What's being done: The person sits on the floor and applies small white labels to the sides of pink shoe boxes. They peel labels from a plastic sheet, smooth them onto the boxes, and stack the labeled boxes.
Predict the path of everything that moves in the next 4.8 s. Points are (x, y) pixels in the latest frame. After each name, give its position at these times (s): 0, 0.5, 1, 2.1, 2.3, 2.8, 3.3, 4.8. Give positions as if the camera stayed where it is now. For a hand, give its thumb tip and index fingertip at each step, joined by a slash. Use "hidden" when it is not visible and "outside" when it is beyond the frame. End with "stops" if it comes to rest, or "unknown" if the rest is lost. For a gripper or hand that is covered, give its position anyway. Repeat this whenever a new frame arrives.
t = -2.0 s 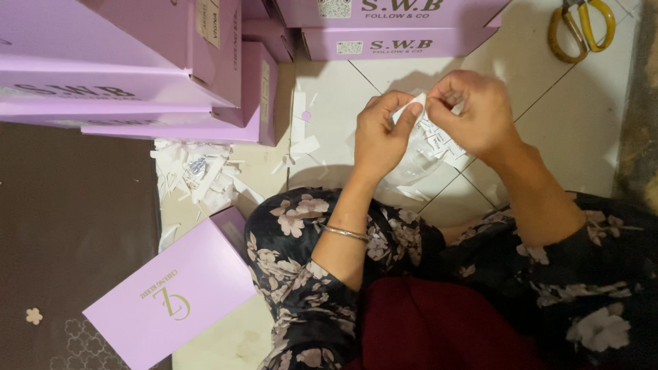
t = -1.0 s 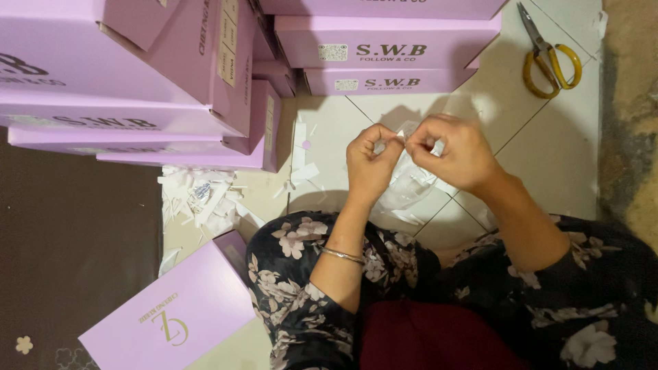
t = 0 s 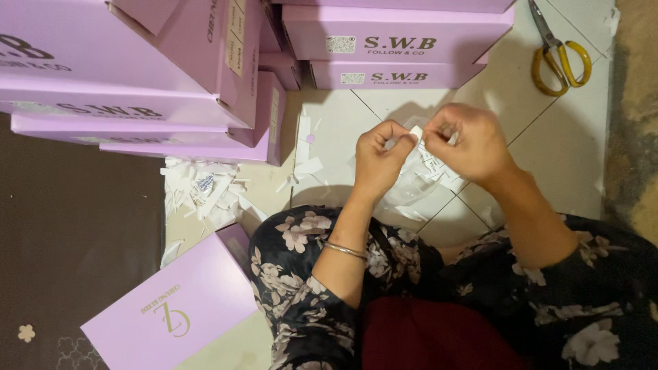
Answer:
white adhesive label: (415, 135) (412, 127) (433, 118) (432, 146) (429, 145) (427, 131) (426, 141) (428, 150)
left hand: (410, 137)/(411, 143) (408, 126)/(411, 126) (410, 128)/(417, 127) (425, 152)/(428, 149) (425, 146)/(426, 147) (424, 142)/(419, 139) (423, 144)/(418, 140) (426, 152)/(422, 144)
right hand: (426, 137)/(431, 136) (441, 117)/(437, 107) (444, 115)/(439, 108) (441, 145)/(428, 130) (440, 142)/(438, 123) (435, 140)/(442, 138) (433, 141)/(439, 141) (432, 150)/(442, 150)

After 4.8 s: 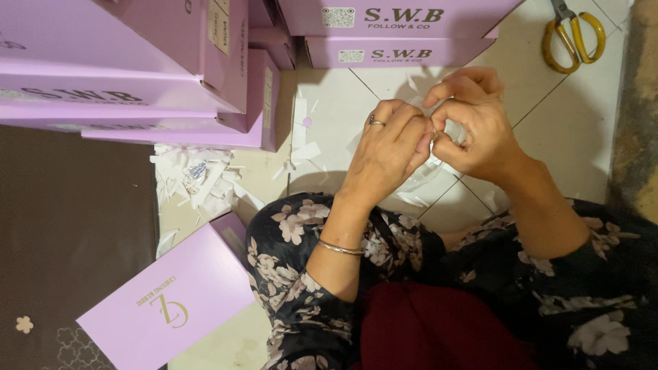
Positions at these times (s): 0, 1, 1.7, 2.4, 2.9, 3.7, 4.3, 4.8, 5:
white adhesive label: (432, 134) (431, 136) (426, 127) (430, 134) (432, 130) (427, 112) (421, 104) (420, 84) (412, 92)
left hand: (429, 136)/(426, 127) (428, 140)/(425, 131) (422, 132)/(416, 126) (428, 140)/(421, 131) (426, 139)/(421, 134) (421, 119)/(422, 111) (412, 110)/(411, 104) (386, 102)/(389, 101) (377, 100)/(381, 99)
right hand: (436, 133)/(446, 133) (442, 135)/(441, 136) (433, 137)/(439, 128) (435, 140)/(440, 136) (437, 137)/(438, 135) (434, 124)/(438, 120) (426, 109)/(428, 108) (435, 105)/(441, 102) (453, 96)/(459, 94)

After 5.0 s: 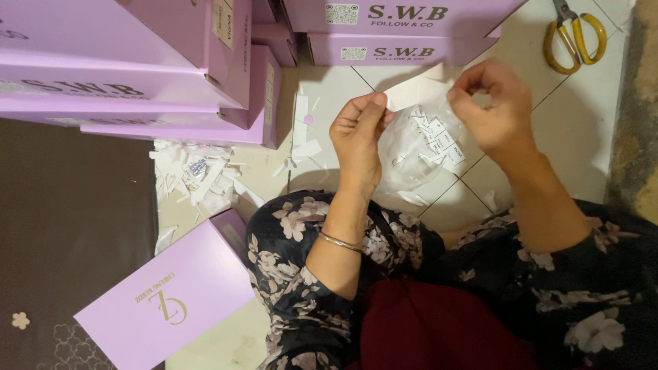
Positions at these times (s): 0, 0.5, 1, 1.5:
white adhesive label: (413, 90) (413, 88) (409, 105) (425, 125)
white label backing strip: (442, 78) (480, 71) hidden hidden
left hand: (378, 99)/(382, 97) (371, 96)/(375, 95) (389, 106)/(392, 101) (417, 124)/(416, 129)
right hand: (454, 96)/(460, 93) (522, 63)/(530, 65) (504, 90)/(520, 81) (437, 121)/(429, 124)

